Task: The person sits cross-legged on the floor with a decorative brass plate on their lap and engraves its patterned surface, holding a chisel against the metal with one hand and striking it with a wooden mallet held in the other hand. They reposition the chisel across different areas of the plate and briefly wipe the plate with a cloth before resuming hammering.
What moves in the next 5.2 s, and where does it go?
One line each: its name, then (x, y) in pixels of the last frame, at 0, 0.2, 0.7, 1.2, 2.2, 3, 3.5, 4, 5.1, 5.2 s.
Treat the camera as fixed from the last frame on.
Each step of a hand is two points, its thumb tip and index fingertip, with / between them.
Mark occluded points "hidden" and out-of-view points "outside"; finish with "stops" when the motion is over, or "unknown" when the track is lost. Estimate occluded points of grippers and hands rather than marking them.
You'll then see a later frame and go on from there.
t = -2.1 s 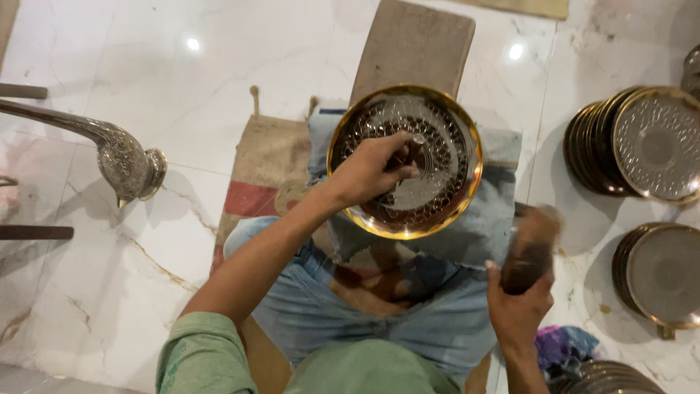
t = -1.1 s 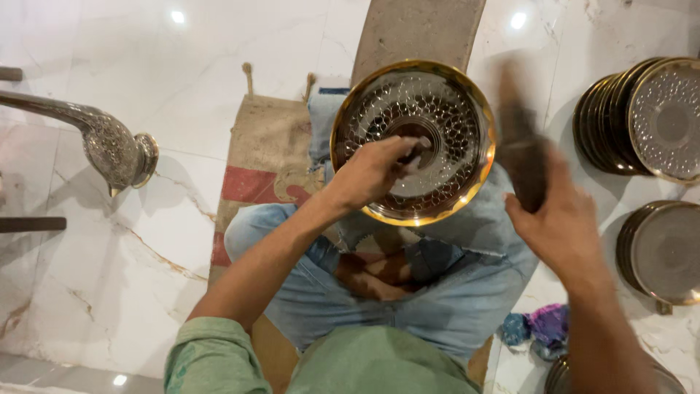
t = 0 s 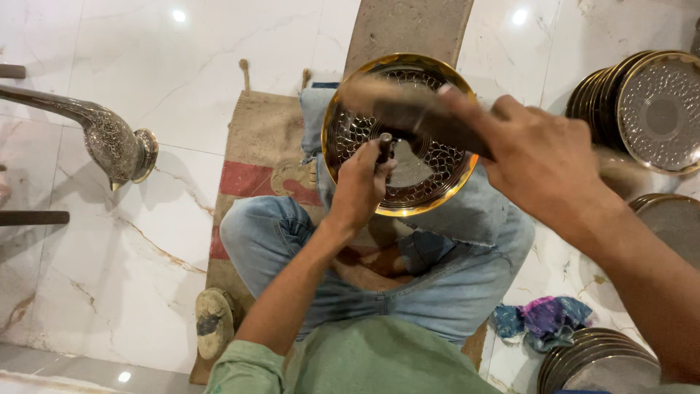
wooden mallet stick: (487, 134) (494, 136) (484, 218) (510, 190) (511, 142) (521, 145) (476, 134) (500, 186) (470, 125) (494, 149)
small metal chisel: (384, 149) (402, 149) (420, 179) (401, 145) (354, 166) (361, 182) (376, 157) (411, 163) (375, 149) (370, 157)
left hand: (393, 163)/(385, 149) (404, 167)/(407, 146) (406, 190)/(437, 174) (401, 165)/(405, 130) (368, 165)/(357, 158) (375, 174)/(362, 164) (387, 170)/(382, 150) (409, 184)/(423, 162) (375, 164)/(377, 135) (378, 166)/(373, 140)
right hand: (489, 151)/(450, 95) (491, 166)/(507, 96) (479, 242)/(510, 206) (478, 220)/(537, 179) (463, 146)/(399, 107) (455, 161)/(384, 124) (482, 156)/(453, 92) (501, 218)/(515, 163) (478, 158)/(473, 89) (481, 154)/(451, 93)

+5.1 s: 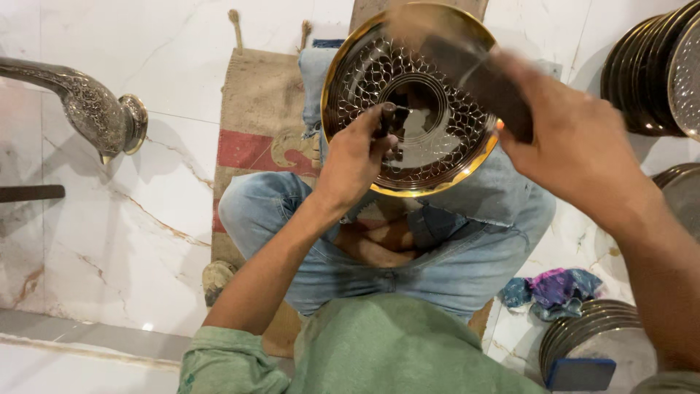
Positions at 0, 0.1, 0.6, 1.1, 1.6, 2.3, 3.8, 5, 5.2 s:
wooden mallet stick: (498, 93) (526, 123) (470, 104) (529, 160) (568, 191) (520, 279) (506, 104) (520, 242) (528, 243)
small metal chisel: (385, 119) (379, 129) (356, 136) (353, 171) (358, 140) (450, 191) (390, 137) (452, 178) (453, 181)
left hand: (385, 137)/(387, 103) (388, 138)/(383, 109) (374, 143)/(359, 132) (370, 162)/(352, 148) (390, 138)/(373, 121) (424, 200)/(461, 192) (398, 155)/(395, 133) (432, 193)/(468, 175) (431, 193)/(465, 179)
right hand: (504, 132)/(505, 48) (509, 128)/(479, 54) (478, 120)/(419, 66) (449, 155)/(384, 109) (501, 205)/(576, 185) (480, 284)/(506, 263) (511, 131)/(477, 47) (480, 257)/(542, 235) (495, 248)/(558, 232)

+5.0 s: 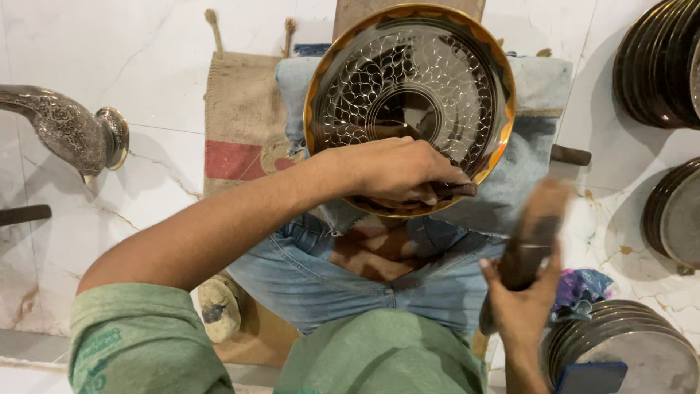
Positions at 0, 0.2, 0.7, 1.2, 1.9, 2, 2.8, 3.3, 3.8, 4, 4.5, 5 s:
wooden mallet stick: (527, 250) (536, 250) (527, 175) (475, 53) (531, 170) (556, 179) (567, 229) (569, 137) (485, 78) (489, 119) (560, 128) (541, 218)
small metal chisel: (453, 190) (453, 193) (391, 142) (352, 165) (422, 158) (433, 166) (453, 181) (411, 150) (361, 160) (358, 160) (413, 149) (446, 178)
left hand: (431, 207)/(470, 186) (430, 207)/(467, 191) (400, 159)/(401, 127) (376, 166)/(358, 154) (423, 181)/(435, 154) (428, 188)/(438, 168) (435, 199)/(471, 178) (402, 167)/(423, 131) (383, 163)/(362, 147) (383, 162)/(364, 152) (415, 170)/(423, 138) (430, 195)/(455, 168)
right hand: (485, 266)/(551, 242) (500, 256)/(568, 238) (521, 208)/(545, 142) (470, 123)/(475, 8) (530, 203)/(545, 140) (515, 214)/(561, 167) (503, 239)/(564, 216) (536, 189)/(572, 116) (488, 113)/(468, 12) (487, 116)/(439, 34) (542, 182)/(554, 112) (503, 235)/(555, 210)

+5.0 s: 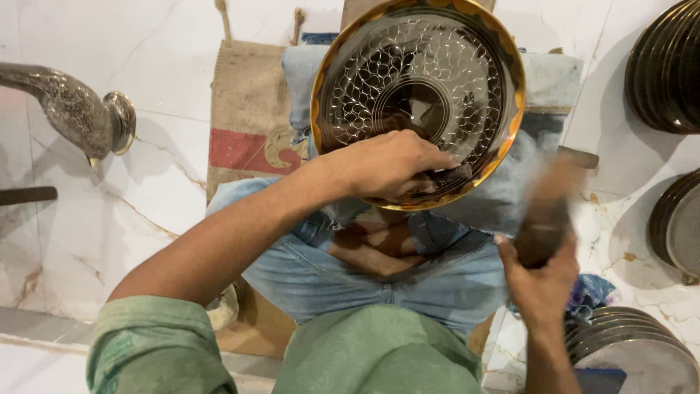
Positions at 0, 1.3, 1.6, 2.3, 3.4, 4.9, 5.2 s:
wooden mallet stick: (545, 219) (553, 112) (521, 121) (507, 113) (546, 212) (445, 92) (516, 140)
small metal chisel: (450, 174) (410, 133) (364, 154) (382, 137) (455, 153) (364, 152) (368, 151)
left hand: (432, 190)/(459, 164) (410, 155)/(417, 124) (387, 153)/(364, 138) (397, 149)/(387, 129) (435, 172)/(472, 143) (390, 146)/(369, 140) (390, 149)/(378, 136)
right hand: (505, 235)/(559, 211) (546, 168)/(560, 80) (544, 142)/(499, 70) (517, 144)/(481, 48) (509, 243)/(582, 210) (478, 135)/(445, 21) (517, 136)/(430, 81)

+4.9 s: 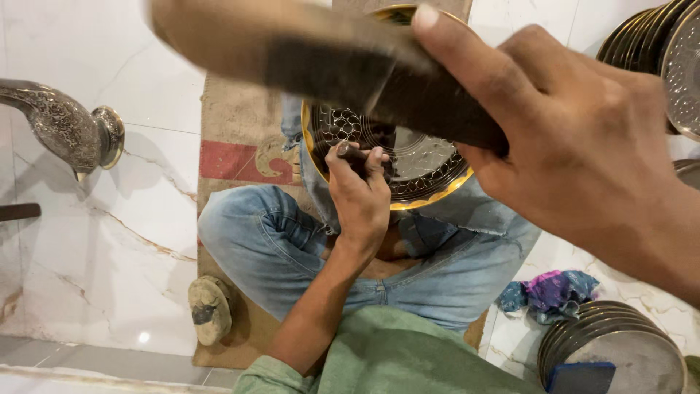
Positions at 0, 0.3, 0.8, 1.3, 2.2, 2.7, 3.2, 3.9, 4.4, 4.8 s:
wooden mallet stick: (427, 93) (494, 137) (532, 111) (562, 169) (452, 103) (463, 130) (531, 122) (467, 148) (530, 143) (551, 205)
small metal chisel: (353, 158) (357, 156) (397, 130) (407, 116) (365, 146) (362, 166) (366, 143) (339, 127) (348, 150) (345, 131)
left hand: (378, 151)/(358, 146) (378, 154)/(366, 141) (405, 148)/(402, 124) (418, 142)/(416, 104) (385, 145)/(369, 131) (374, 148)/(356, 132) (381, 137)/(373, 131) (360, 119)/(344, 114) (376, 145)/(365, 139) (373, 127)/(354, 115)
right hand: (459, 132)/(423, 28) (495, 134)/(412, 84) (541, 155)/(544, 72) (520, 207)/(580, 161) (502, 156)/(458, 55) (455, 130)/(384, 85) (510, 129)/(428, 74) (443, 187)/(492, 135) (487, 167)/(562, 125) (492, 224)/(525, 211)

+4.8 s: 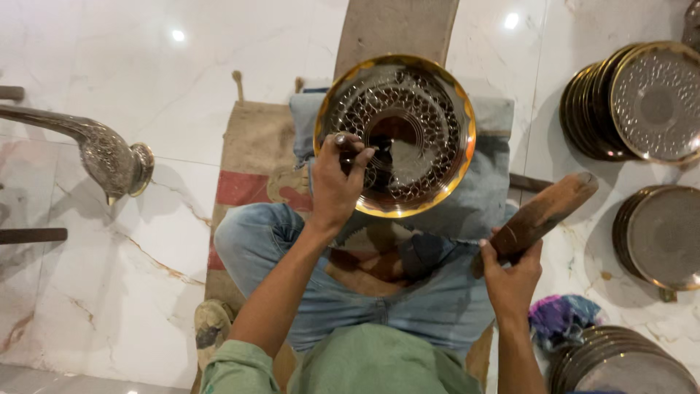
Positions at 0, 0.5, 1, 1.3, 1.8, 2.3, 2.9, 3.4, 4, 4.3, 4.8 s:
wooden mallet stick: (536, 222) (540, 214) (564, 121) (512, 151) (528, 154) (527, 179) (499, 235) (539, 233) (528, 196) (556, 233) (549, 190)
small metal chisel: (347, 153) (386, 148) (401, 149) (412, 152) (421, 160) (427, 171) (409, 154) (397, 141) (453, 156) (460, 175) (441, 152)
left hand: (370, 150)/(354, 140) (408, 163)/(394, 133) (411, 166)/(405, 132) (417, 169)/(417, 139) (420, 180)/(424, 147) (424, 189)/(434, 162) (418, 174)/(424, 147) (409, 154)/(409, 125) (440, 169)/(464, 143) (440, 185)/(477, 167) (433, 168)/(454, 138)
right hand: (484, 243)/(513, 230) (478, 242)/(540, 208) (512, 162)/(552, 95) (527, 172)/(511, 108) (529, 198)/(515, 142) (513, 216)/(544, 152) (498, 273)/(528, 223) (489, 257)/(540, 234) (533, 229)/(572, 189) (500, 253)/(528, 232) (516, 221)/(568, 166)

